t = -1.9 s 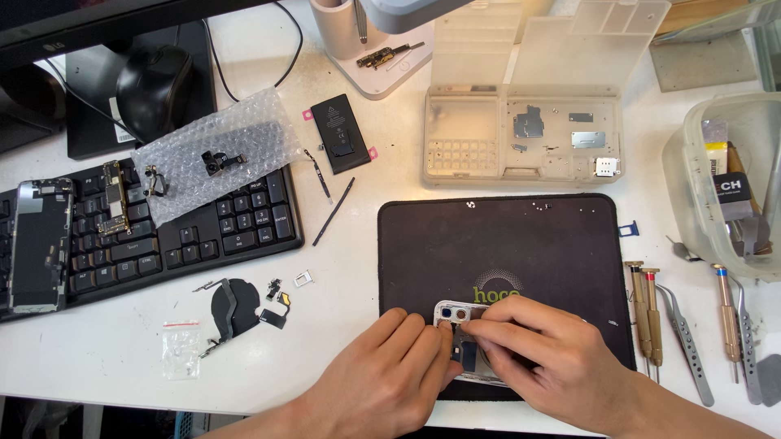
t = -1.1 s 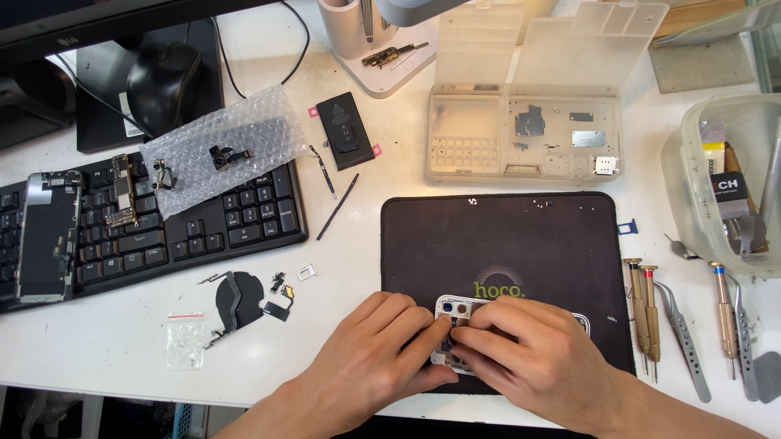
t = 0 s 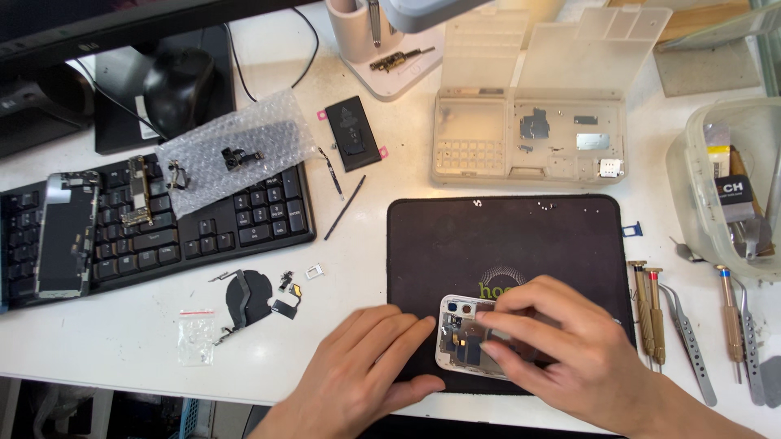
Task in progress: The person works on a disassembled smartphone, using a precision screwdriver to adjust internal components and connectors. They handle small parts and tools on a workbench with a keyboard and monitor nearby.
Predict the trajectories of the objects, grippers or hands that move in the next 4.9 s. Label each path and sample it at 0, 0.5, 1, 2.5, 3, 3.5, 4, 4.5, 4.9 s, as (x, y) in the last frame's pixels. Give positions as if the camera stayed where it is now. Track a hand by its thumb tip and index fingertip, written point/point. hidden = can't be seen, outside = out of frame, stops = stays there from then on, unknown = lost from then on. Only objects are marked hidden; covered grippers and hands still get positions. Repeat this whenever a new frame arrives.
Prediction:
white phone rear housing: (491, 344) (492, 332) (498, 301) (498, 309) (507, 334) (507, 334) (507, 342) (491, 364) (487, 370)
small black phone component: (287, 279) (287, 279) (287, 279) (286, 302) (440, 378) (464, 381) (523, 305) (528, 335) (484, 302)
left hand: (436, 388)/(425, 323) (257, 278)/(232, 255) (83, 277)/(56, 257) (244, 347)/(225, 338) (415, 428)/(403, 422) (449, 422)/(442, 410) (513, 421)/(494, 377) (464, 400)/(453, 366) (460, 397)/(449, 369)
right hand: (491, 353)/(486, 316) (504, 372)/(502, 286) (502, 327)/(527, 266) (521, 336)/(530, 309) (456, 399)/(448, 377) (481, 399)/(472, 376) (539, 321)/(521, 304) (534, 344)/(527, 331) (491, 312)/(485, 295)

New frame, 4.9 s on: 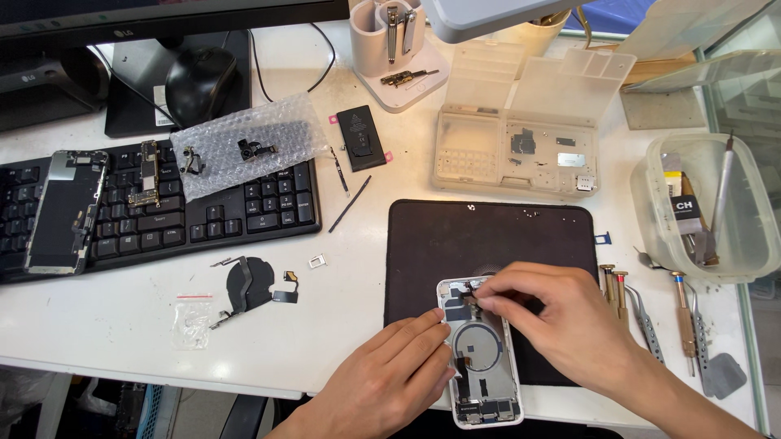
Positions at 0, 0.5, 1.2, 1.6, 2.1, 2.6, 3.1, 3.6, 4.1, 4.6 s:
small black phone component: (471, 300) (449, 289) stops
left hand: (453, 377)/(444, 351) (440, 363)/(442, 348) (439, 361)/(442, 349) (439, 364)/(443, 351) (440, 359)/(443, 329) (452, 333)/(444, 295) (452, 333)/(445, 297) (452, 333)/(444, 297) (452, 334)/(444, 294) (444, 339)/(437, 292)
right hand: (483, 300)/(477, 287) (450, 284)/(449, 277) (453, 291)/(454, 281) (453, 291)/(452, 281) (450, 286)/(454, 276) (456, 285)/(451, 276) (475, 309)/(459, 290) (477, 311)/(454, 281) (471, 305)/(452, 280) (471, 294)/(450, 279)

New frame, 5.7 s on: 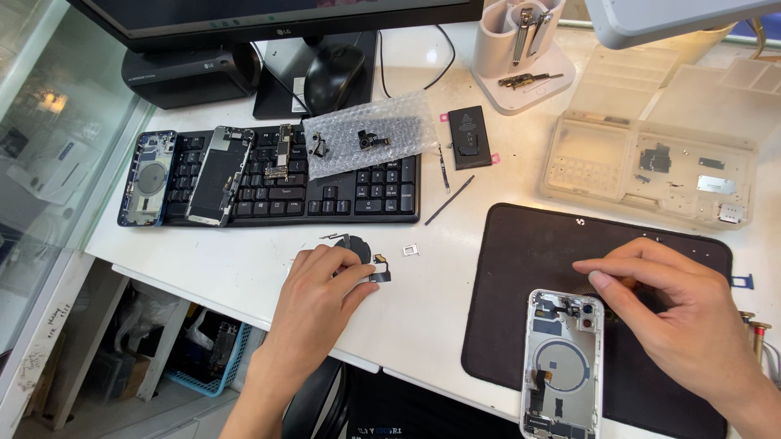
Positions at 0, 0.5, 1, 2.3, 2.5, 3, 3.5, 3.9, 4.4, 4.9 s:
small flex cable with gold connector: (379, 273) (448, 314) (557, 346) (553, 331) (553, 333) (550, 320) (548, 318) (548, 317) (544, 321) (544, 322)
left hand: (373, 292)/(369, 270) (436, 332)/(435, 314) (546, 363)/(547, 345) (546, 351)/(541, 335) (546, 350)/(540, 334) (543, 346)/(542, 325) (542, 341)/(537, 319) (535, 344)/(534, 323) (537, 352)/(531, 333) (536, 355)/(531, 336)
right hand: (601, 286)/(583, 269) (597, 300)/(582, 282) (608, 309)/(593, 288) (575, 334)/(565, 313) (573, 344)/(563, 321) (567, 359)/(564, 332) (568, 353)/(562, 330) (579, 366)/(565, 332) stops

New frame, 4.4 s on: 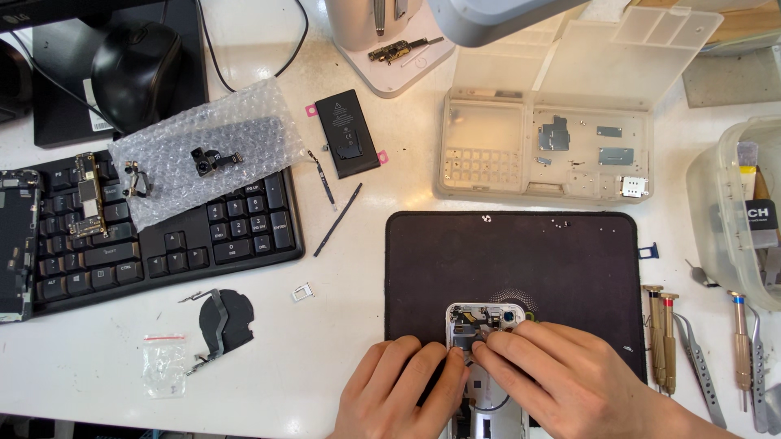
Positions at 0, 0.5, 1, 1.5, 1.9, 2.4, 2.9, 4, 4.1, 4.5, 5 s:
left hand: (462, 375)/(453, 355) (462, 377)/(454, 359) (462, 381)/(454, 359) (466, 382)/(459, 350) (469, 389)/(460, 355) (469, 389)/(459, 354) (465, 406)/(453, 363) (437, 393)/(456, 349) (441, 394)/(457, 349) (433, 393)/(457, 346) (433, 392)/(460, 359)
right hand: (508, 385)/(489, 345) (504, 387)/(484, 346) (498, 378)/(487, 345) (508, 381)/(490, 345) (500, 387)/(487, 350) (498, 378)/(485, 347) (488, 379)/(483, 350) (493, 358)/(478, 323) (488, 355)/(476, 325) (488, 357)/(482, 330) (490, 351)/(480, 326)

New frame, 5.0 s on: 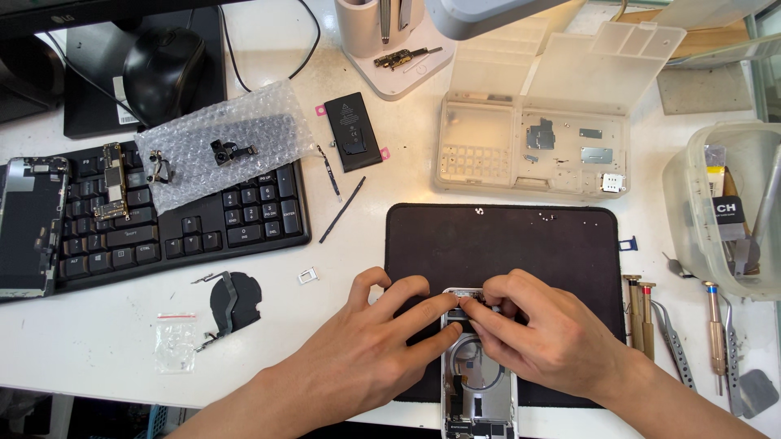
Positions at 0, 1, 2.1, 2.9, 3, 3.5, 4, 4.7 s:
right hand: (480, 328)/(470, 304) (474, 325)/(477, 316) (483, 307)/(467, 293) (469, 321)/(471, 314) (474, 321)/(465, 303) (491, 301)/(469, 287) (490, 313)/(474, 295) (530, 288)/(515, 273)

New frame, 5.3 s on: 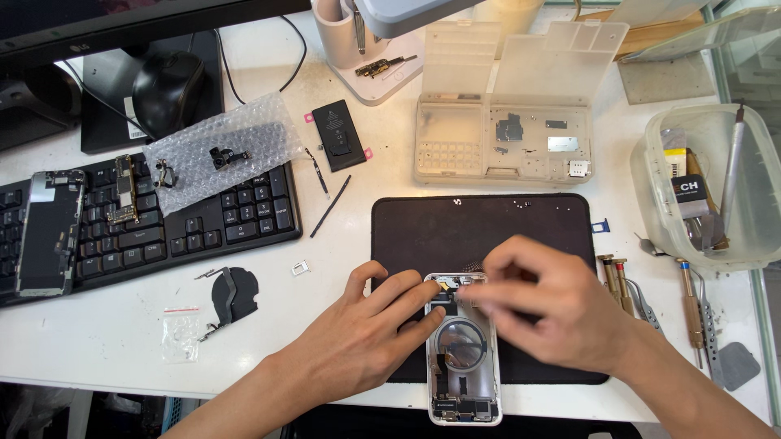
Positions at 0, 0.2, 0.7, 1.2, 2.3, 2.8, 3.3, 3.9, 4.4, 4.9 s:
right hand: (488, 311)/(464, 294) (476, 336)/(447, 308) (476, 312)/(459, 290) (465, 321)/(449, 299) (471, 325)/(453, 307) (466, 332)/(450, 308) (465, 345)/(453, 306) stops

